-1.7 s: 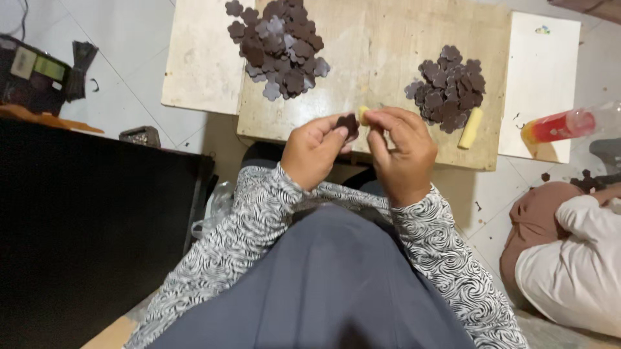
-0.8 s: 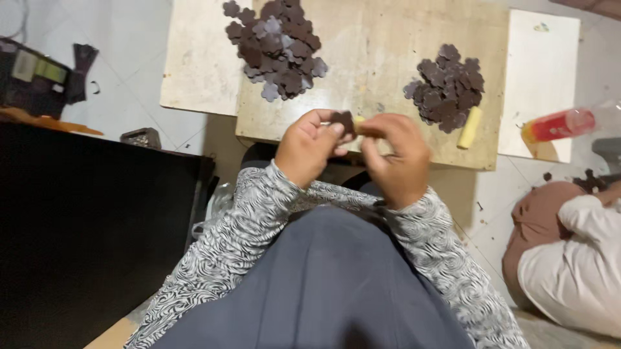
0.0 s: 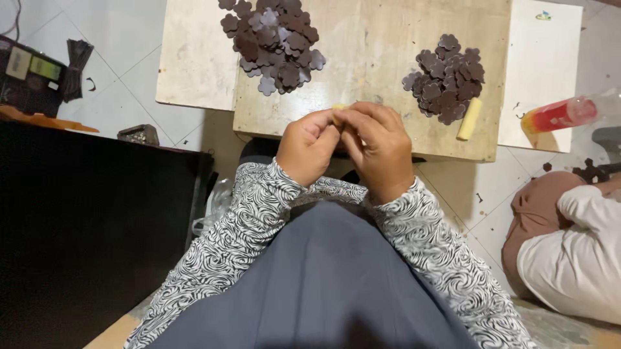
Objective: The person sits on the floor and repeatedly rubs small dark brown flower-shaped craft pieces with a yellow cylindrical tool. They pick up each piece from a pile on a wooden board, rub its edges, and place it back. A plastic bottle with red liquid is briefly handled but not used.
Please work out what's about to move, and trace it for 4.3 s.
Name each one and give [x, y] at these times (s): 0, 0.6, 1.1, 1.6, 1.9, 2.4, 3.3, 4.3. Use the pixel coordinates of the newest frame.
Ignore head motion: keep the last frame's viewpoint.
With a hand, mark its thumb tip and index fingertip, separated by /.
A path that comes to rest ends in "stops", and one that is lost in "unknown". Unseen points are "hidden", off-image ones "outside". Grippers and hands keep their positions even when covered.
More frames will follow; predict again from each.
folded yellow sponge: [341, 109] [379, 113] [351, 128] [339, 122] [342, 125] [373, 115] [352, 121] [347, 125]
left hand: [338, 126]/[354, 115] [327, 123]/[341, 114] [330, 123]/[337, 94] [338, 126]/[350, 107] [334, 125]/[342, 102] [332, 123]/[322, 88] stops
right hand: [351, 130]/[347, 114] [381, 118]/[384, 102] [354, 141]/[351, 126] [349, 136]/[343, 117] [349, 138]/[348, 124] [372, 125]/[370, 114] [356, 139]/[356, 125] [355, 140]/[355, 125]

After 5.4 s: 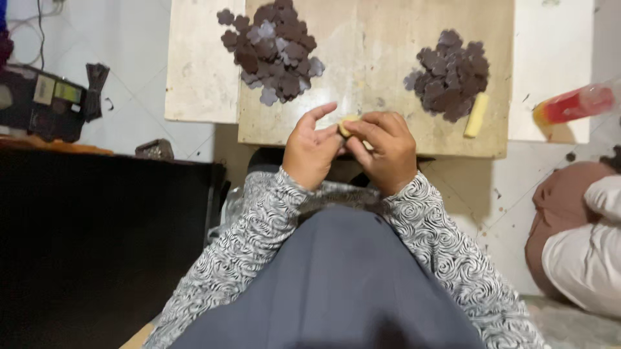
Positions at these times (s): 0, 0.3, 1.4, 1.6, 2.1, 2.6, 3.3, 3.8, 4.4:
folded yellow sponge: [348, 126] [345, 142] [432, 142] [431, 131] [409, 121] [373, 123] [397, 113] [385, 109] [386, 111]
plastic bottle with red label and yellow cap: [584, 102] [584, 102] [584, 102] [584, 102] [584, 102] [584, 102] [487, 117] [448, 125] [467, 112]
left hand: [337, 138]/[332, 108] [319, 112]/[299, 91] [424, 142]/[420, 136] [416, 139]/[413, 134] [398, 127]/[412, 123] [364, 125]/[369, 122] [389, 119]/[392, 105] [381, 119]/[383, 107] [380, 123]/[385, 112]
right hand: [352, 138]/[351, 125] [349, 150]/[346, 139] [436, 150]/[438, 142] [442, 138]/[453, 133] [408, 144]/[413, 121] [555, 96]/outside [468, 131]/[504, 92] [454, 143]/[455, 102] [466, 114]/[455, 98]

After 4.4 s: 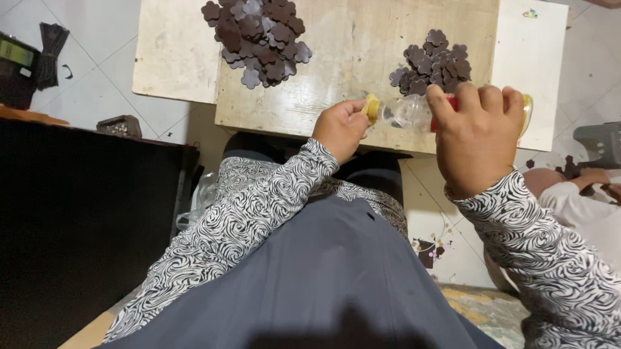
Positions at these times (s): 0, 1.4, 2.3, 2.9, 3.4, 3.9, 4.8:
folded yellow sponge: [370, 106] [391, 88] [391, 94] [389, 91] [385, 86] [391, 89] [395, 118]
plastic bottle with red label and yellow cap: [449, 112] [481, 77] [477, 87] [480, 89] [471, 97] [448, 127] [574, 122]
left hand: [364, 117]/[369, 106] [389, 97]/[397, 90] [389, 97]/[397, 93] [386, 101]/[395, 94] [378, 93]/[385, 82] [378, 96]/[386, 86] [384, 121]/[391, 114]
right hand: [447, 114]/[439, 97] [468, 91]/[460, 66] [467, 89]/[459, 75] [464, 88]/[454, 70] [477, 107]/[460, 87] [421, 145]/[442, 113] [503, 119]/[544, 110]

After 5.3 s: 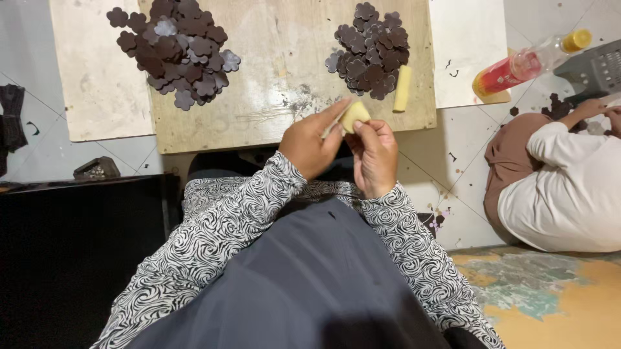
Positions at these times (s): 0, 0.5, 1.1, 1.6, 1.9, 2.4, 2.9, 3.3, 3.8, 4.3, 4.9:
folded yellow sponge: [355, 116] [403, 118] [395, 135] [385, 121] [329, 85] [249, 93] [275, 90] [276, 102] [287, 91] [265, 97] [283, 127]
dark brown flower-shaped piece: hidden hidden hidden [332, 73] [320, 93] [295, 94] [266, 96] [267, 94] [273, 94] [272, 104] [276, 113]
left hand: [338, 133]/[348, 103] [357, 98]/[363, 81] [354, 59]/[360, 53] [346, 74]/[342, 71] [316, 93]/[328, 80] [263, 102]/[276, 88] [254, 107]/[268, 88] [259, 101]/[274, 85] [261, 104]/[273, 88] [268, 107]/[279, 89] [274, 120]/[250, 73]
right hand: [360, 124]/[364, 122] [407, 123]/[402, 119] [400, 143]/[402, 144] [393, 126]/[399, 124] [336, 102]/[341, 82] [270, 107]/[256, 93] [276, 105]/[267, 91] [284, 111]/[275, 106] [287, 104]/[277, 93] [279, 104]/[271, 89] [296, 123]/[285, 111]

